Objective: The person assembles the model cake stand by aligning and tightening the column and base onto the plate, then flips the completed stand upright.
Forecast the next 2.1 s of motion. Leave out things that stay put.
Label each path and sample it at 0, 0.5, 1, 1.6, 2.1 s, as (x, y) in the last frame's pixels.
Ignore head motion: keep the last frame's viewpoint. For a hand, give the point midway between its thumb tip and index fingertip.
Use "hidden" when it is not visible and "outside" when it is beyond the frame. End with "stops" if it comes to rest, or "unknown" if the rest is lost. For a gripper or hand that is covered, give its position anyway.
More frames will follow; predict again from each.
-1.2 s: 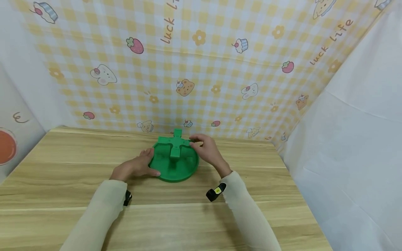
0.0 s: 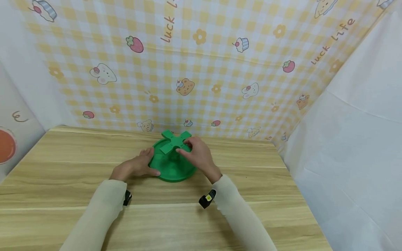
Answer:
right hand: (177, 148) (177, 147) (176, 147) (192, 145) (190, 160)

